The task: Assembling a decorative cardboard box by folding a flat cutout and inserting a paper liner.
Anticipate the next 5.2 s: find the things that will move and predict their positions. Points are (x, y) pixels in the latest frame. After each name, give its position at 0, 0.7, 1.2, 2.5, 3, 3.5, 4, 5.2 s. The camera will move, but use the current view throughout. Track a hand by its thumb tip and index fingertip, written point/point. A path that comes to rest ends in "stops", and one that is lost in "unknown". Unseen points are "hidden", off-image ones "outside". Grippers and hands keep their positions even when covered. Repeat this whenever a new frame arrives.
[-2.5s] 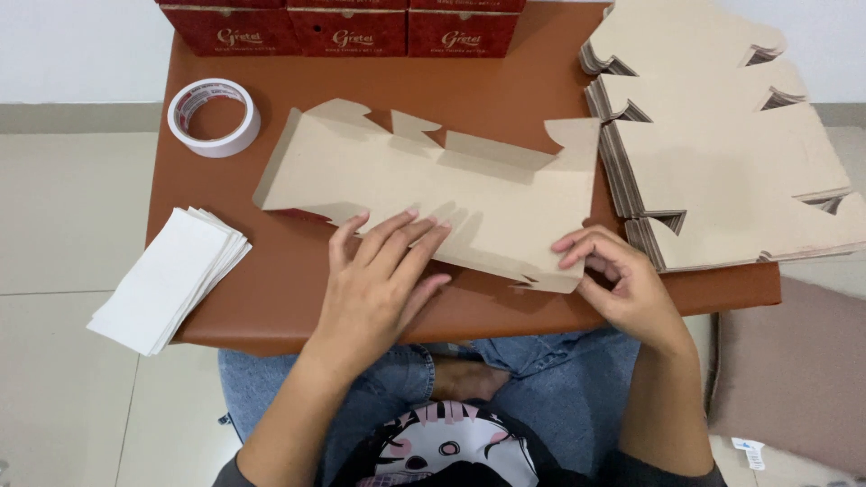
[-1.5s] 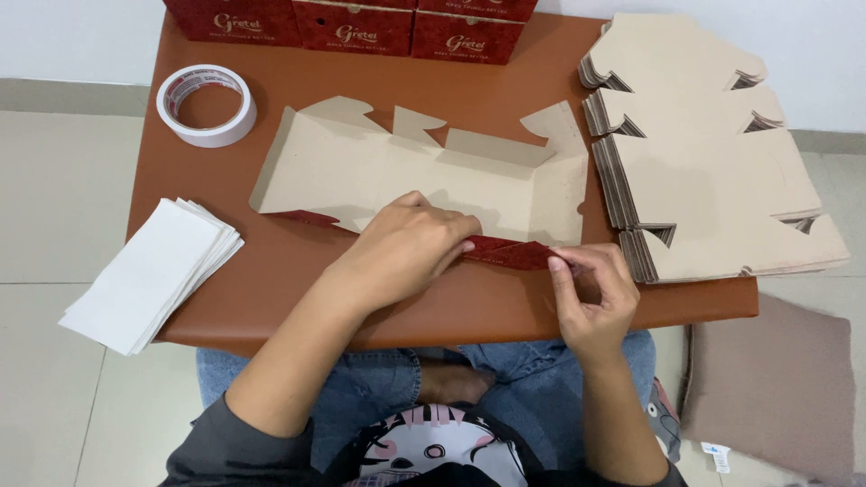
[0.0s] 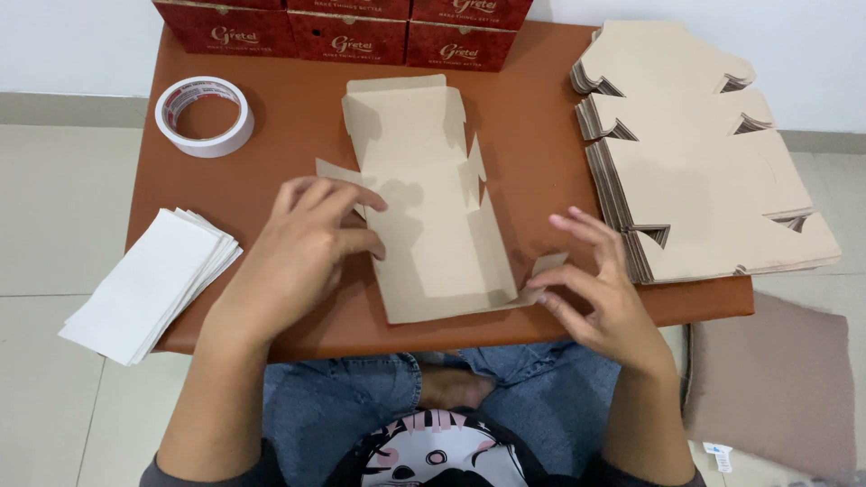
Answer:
red and kraft cardboard box: (422, 203) (447, 194) (442, 197) (443, 188) (443, 190) (439, 187) (423, 196) (441, 205)
left hand: (338, 247)/(373, 259) (392, 312)/(369, 260) (366, 291)/(358, 291) (393, 274)/(395, 273) (404, 271)/(404, 270) (405, 273)/(407, 268) (427, 299)/(424, 288) (382, 287)/(402, 267)
right hand: (539, 290)/(533, 286) (391, 299)/(396, 286) (431, 264)/(424, 262) (503, 246)/(500, 243) (482, 243)/(478, 242) (462, 251)/(445, 258) (429, 304)/(411, 272) (469, 305)/(472, 276)

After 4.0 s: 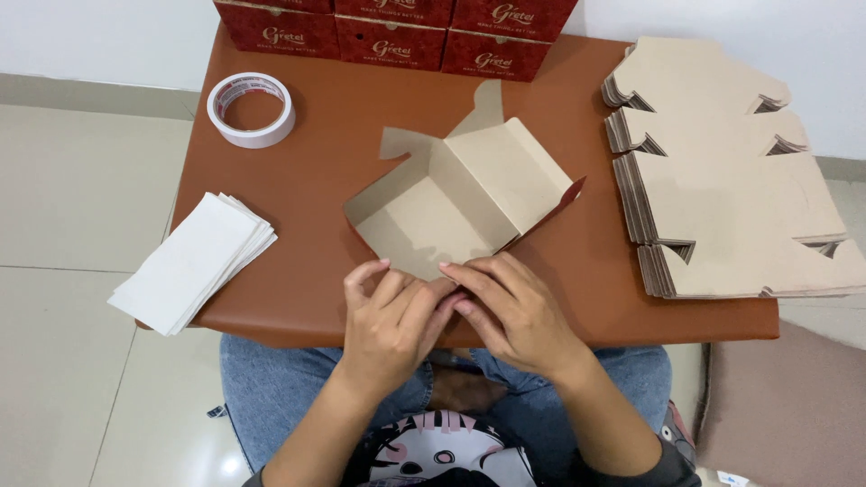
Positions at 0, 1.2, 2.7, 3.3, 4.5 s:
red and kraft cardboard box: (457, 196) (473, 206) (460, 197) (474, 210) (479, 201)
left hand: (457, 294)/(455, 284) (416, 279)/(437, 261) (475, 272)/(485, 263) (396, 226)/(423, 208) (136, 280)/(111, 265)
right hand: (459, 299)/(444, 268) (496, 305)/(501, 276) (553, 274)/(535, 249) (505, 294)/(498, 292) (230, 201)/(222, 185)

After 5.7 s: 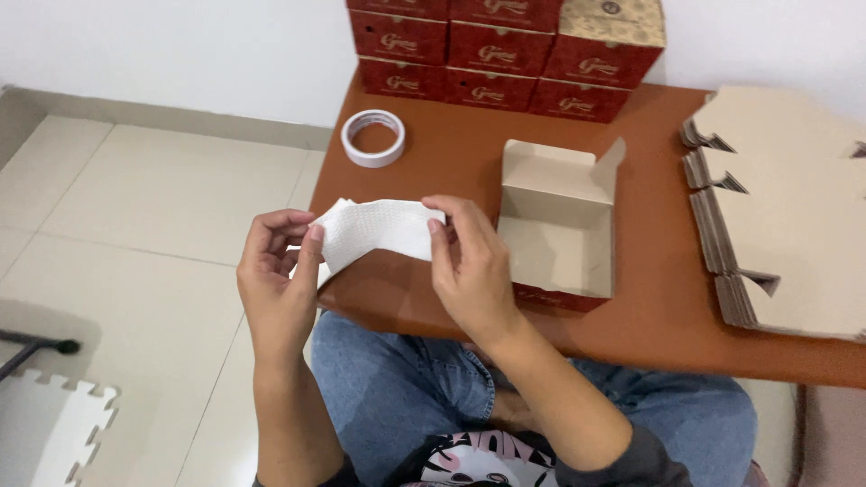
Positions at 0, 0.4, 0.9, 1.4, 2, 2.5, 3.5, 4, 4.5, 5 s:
red and kraft cardboard box: (558, 227) (558, 227) (558, 227) (558, 227) (558, 227) (574, 207) (570, 233) (576, 248) (567, 251) (567, 252)
white paper liner: (382, 227) (563, 242) (550, 258) (555, 257) (560, 250) (560, 250) (560, 250) (560, 250) hidden hidden
left hand: (319, 227)/(308, 218) (516, 221)/(531, 207) (506, 222)/(514, 225) (513, 239)/(518, 240) (511, 123)/(486, 144) (523, 132)/(520, 106) (536, 205)/(522, 172) (505, 262)/(535, 203) (499, 260)/(529, 208) (503, 287)/(532, 225)
right hand: (434, 224)/(423, 202) (612, 245)/(607, 235) (591, 246)/(586, 242) (585, 252)/(586, 247) (667, 164)/(641, 170) (669, 163)/(667, 131) (625, 243)/(653, 202) (629, 266)/(653, 220) (604, 275)/(637, 234) (621, 300)/(621, 246)

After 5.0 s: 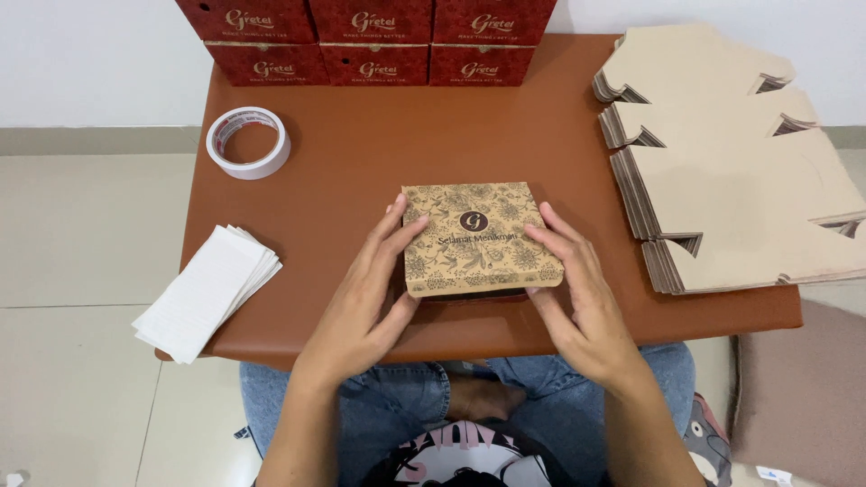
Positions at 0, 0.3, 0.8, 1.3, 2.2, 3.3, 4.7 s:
red and kraft cardboard box: (476, 242) (474, 247) (468, 247) (469, 246) (473, 225) outside outside
left hand: (408, 296)/(428, 223) (427, 297)/(436, 248) (429, 311)/(440, 285) (430, 311)/(439, 282) (416, 293)/(397, 247) outside (452, 272)/(429, 220)
right hand: (536, 286)/(526, 231) (530, 287)/(521, 243) (526, 305)/(508, 276) (524, 298)/(510, 278) (538, 293)/(520, 259) outside (505, 269)/(518, 220)

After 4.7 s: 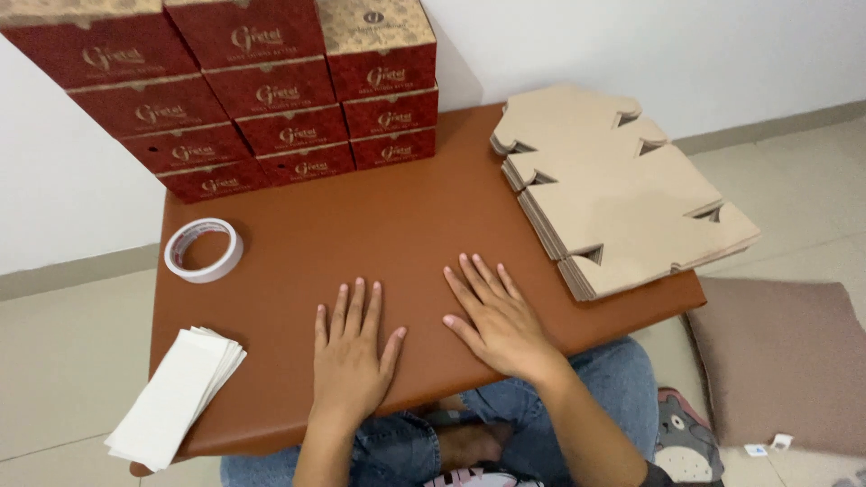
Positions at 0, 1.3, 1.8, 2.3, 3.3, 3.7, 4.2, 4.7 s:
flat red and kraft box cutout: (616, 187) (616, 187) (616, 187) (613, 177) (614, 182) (582, 206) (501, 290) (409, 290)
left hand: (401, 331)/(372, 288) (409, 337)/(381, 288) (408, 336)/(380, 288) (407, 336)/(380, 289) (407, 335)/(380, 289) (411, 333)/(373, 281) (393, 375)/(403, 358) (355, 435)/(369, 409)
right hand: (447, 318)/(452, 271) (592, 282)/(599, 257) (597, 276)/(600, 251) (622, 265)/(613, 249) (617, 273)/(638, 236) (534, 286)/(526, 284) (428, 430)/(434, 370) (478, 387)/(453, 364)

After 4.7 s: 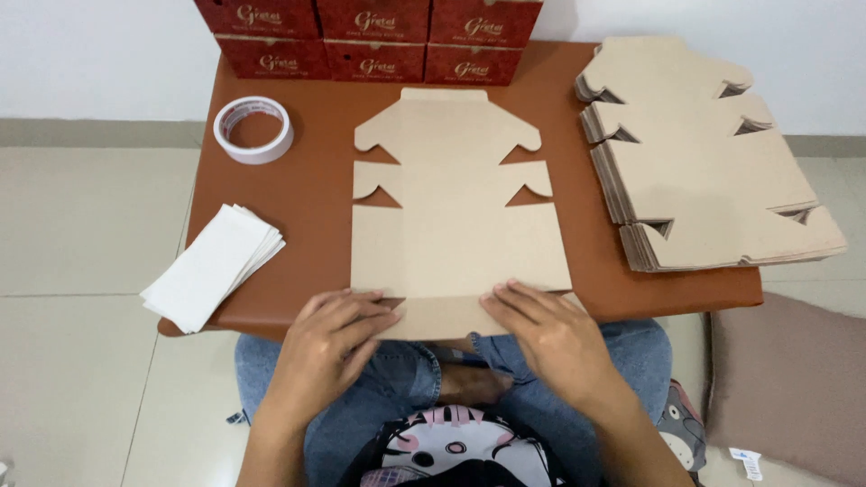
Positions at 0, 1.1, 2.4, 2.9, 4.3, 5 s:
flat red and kraft box cutout: (453, 216) (446, 192) (451, 201) (450, 203) (443, 202) (452, 203)
left hand: (381, 341)/(399, 320) (429, 296)/(413, 244) (356, 261)/(371, 254) (372, 233)/(350, 222) (379, 240)/(379, 216) (382, 242)/(376, 213)
right hand: (508, 324)/(486, 298) (466, 300)/(476, 248) (555, 247)/(555, 243) (529, 229)/(563, 179) (472, 264)/(490, 217) (545, 365)/(531, 362)

